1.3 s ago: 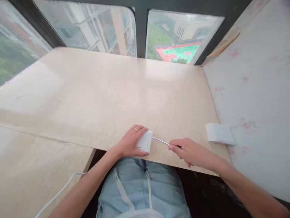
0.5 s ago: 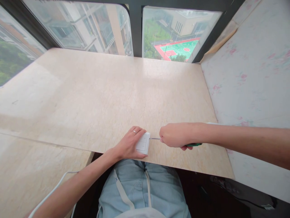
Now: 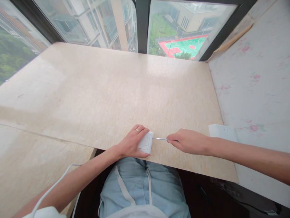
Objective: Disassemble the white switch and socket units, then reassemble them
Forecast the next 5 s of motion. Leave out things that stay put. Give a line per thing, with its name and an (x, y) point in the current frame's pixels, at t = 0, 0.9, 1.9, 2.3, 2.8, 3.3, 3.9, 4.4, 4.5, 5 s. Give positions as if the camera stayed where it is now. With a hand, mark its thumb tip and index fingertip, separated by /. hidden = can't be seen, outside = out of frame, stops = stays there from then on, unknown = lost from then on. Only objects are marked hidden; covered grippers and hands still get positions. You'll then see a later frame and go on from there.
white switch unit: (145, 142) (142, 141) (134, 144) (131, 141) (129, 139) (131, 143) (137, 149) (146, 153) (146, 153) (146, 151)
green-handled screwdriver: (174, 141) (171, 142) (169, 157) (161, 159) (156, 153) (156, 155) (165, 162) (167, 163) (166, 163) (164, 162)
left hand: (147, 153)/(151, 134) (147, 153)/(148, 130) (121, 145)/(141, 132) (116, 129)/(139, 130) (118, 127)/(139, 129) (116, 133)/(139, 133) (140, 174)/(141, 133) (149, 174)/(154, 139) (147, 174)/(154, 140) (147, 170)/(151, 139)
right hand: (170, 140)/(174, 148) (164, 143)/(163, 148) (161, 155)/(163, 169) (157, 164)/(152, 169) (155, 159)/(145, 157) (155, 161)/(145, 164) (166, 167)/(154, 157) (168, 166)/(160, 158) (167, 166)/(159, 158) (164, 164)/(156, 153)

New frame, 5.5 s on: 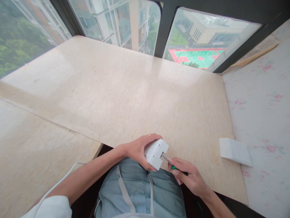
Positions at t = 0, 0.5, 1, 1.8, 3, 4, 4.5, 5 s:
white switch unit: (156, 153) (160, 148) (159, 148) (155, 140) (159, 144) (158, 146) (153, 145) (148, 149)
green-handled screwdriver: (174, 168) (178, 166) (175, 172) (200, 171) (171, 142) (170, 141) (168, 147) (162, 147)
left hand: (154, 173)/(164, 142) (156, 172)/(166, 133) (152, 158)/(157, 128) (158, 149)/(150, 118) (162, 155)/(159, 128) (161, 157)/(158, 132) (160, 156)/(148, 133) (155, 163)/(144, 137)
right hand: (174, 171)/(165, 159) (180, 170)/(173, 159) (176, 176)/(169, 162) (191, 165)/(183, 156) (166, 147)/(159, 138) (167, 150)/(157, 140) (158, 152)/(154, 140) (150, 165)/(146, 133)

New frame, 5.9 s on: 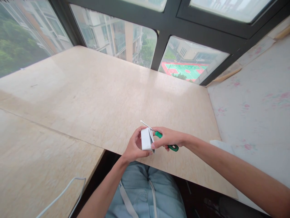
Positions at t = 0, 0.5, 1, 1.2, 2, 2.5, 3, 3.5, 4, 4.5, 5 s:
white switch unit: (147, 139) (145, 136) (144, 138) (143, 138) (144, 139) (139, 137) (144, 140) (146, 140) (146, 140) (146, 140) (141, 137)
green-handled screwdriver: (159, 134) (156, 130) (154, 132) (154, 132) (155, 133) (156, 129) (158, 139) (158, 143) (156, 144) (157, 143) (179, 165)
left hand: (153, 155)/(147, 128) (150, 150)/(144, 125) (153, 146)/(144, 125) (151, 147)/(144, 125) (149, 149)/(150, 127) (141, 139)/(131, 121) (146, 139)/(140, 125) (149, 140)/(143, 125) (149, 143)/(146, 126) (148, 141)/(143, 126) (144, 138)/(132, 126)
right hand: (152, 148)/(146, 137) (151, 143)/(147, 135) (150, 145)/(148, 139) (149, 146)/(148, 140) (150, 147)/(152, 142) (145, 145)/(144, 132) (155, 149)/(148, 144) (156, 149)/(152, 145) (156, 150)/(152, 145) (156, 149)/(149, 145) (169, 160)/(169, 168)

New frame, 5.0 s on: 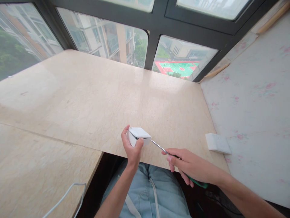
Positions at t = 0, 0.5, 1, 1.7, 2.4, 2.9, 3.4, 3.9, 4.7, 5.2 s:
white switch unit: (139, 136) (142, 138) (139, 137) (140, 138) (136, 135) (132, 135) (128, 136) (127, 137) (127, 136) (131, 137)
green-handled screwdriver: (176, 160) (176, 159) (166, 161) (166, 153) (162, 146) (160, 144) (159, 155) (153, 162) (153, 152) (158, 150)
left hand: (141, 137)/(129, 127) (145, 141)/(134, 127) (140, 139)/(129, 128) (144, 142)/(137, 128) (141, 137)/(131, 125) (137, 135)/(124, 126) (131, 138)/(117, 128) (130, 140)/(117, 130) (130, 138)/(117, 129) (135, 139)/(124, 128)
right hand: (166, 156)/(167, 164) (165, 154)/(172, 165) (159, 156)/(155, 159) (166, 154)/(163, 158) (164, 150)/(157, 143) (159, 146)/(153, 140) (150, 151)/(145, 151) (145, 154)/(141, 156) (152, 151)/(147, 149) (154, 148)/(155, 158)

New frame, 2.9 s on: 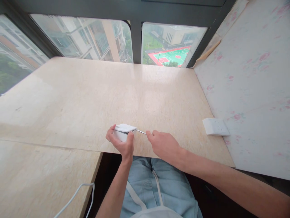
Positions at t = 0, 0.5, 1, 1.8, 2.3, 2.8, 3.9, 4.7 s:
white switch unit: (125, 133) (121, 134) (121, 135) (121, 134) (124, 135) (121, 135) (131, 138) (141, 141)
green-handled screwdriver: (155, 137) (153, 148) (148, 155) (148, 145) (153, 143) (146, 150) (157, 148) (153, 135)
left hand: (130, 132)/(115, 125) (125, 135)/(109, 128) (123, 138)/(109, 130) (123, 136)/(109, 129) (129, 136)/(116, 127) (122, 136)/(109, 130) (135, 142)/(121, 133) (147, 147)/(132, 130)
right hand: (153, 139)/(148, 134) (144, 145)/(139, 146) (140, 148)/(136, 151) (147, 145)/(143, 144) (148, 142)/(150, 152) (137, 146)/(135, 151) (149, 147)/(156, 157) (143, 148)/(136, 132)

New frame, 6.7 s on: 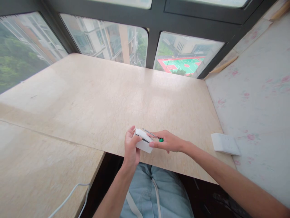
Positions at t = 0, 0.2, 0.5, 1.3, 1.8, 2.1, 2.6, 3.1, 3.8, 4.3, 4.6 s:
white switch unit: (144, 140) (146, 142) (146, 142) (148, 146) (149, 146) (151, 150) (150, 150) (150, 146) (151, 144) (153, 143) (151, 142)
green-handled screwdriver: (161, 140) (162, 140) (162, 139) (162, 141) (160, 143) (161, 143) (162, 144) (189, 161) (185, 165) (184, 167) (176, 175)
left hand: (140, 136)/(135, 127) (144, 136)/(139, 127) (145, 136)/(140, 126) (147, 142)/(145, 132) (148, 141)/(146, 131) (149, 144)/(151, 133) (148, 145)/(152, 134) (146, 141)/(147, 130) (150, 143)/(147, 129) (151, 142)/(147, 129) (151, 142)/(144, 128)
right hand: (149, 145)/(144, 137) (151, 149)/(144, 135) (150, 148)/(146, 141) (149, 150)/(147, 141) (150, 145)/(146, 140) (153, 151)/(145, 139) (152, 151)/(145, 140) (175, 155)/(172, 157) (173, 159)/(183, 172) (171, 158)/(175, 169) (165, 160)/(164, 170)

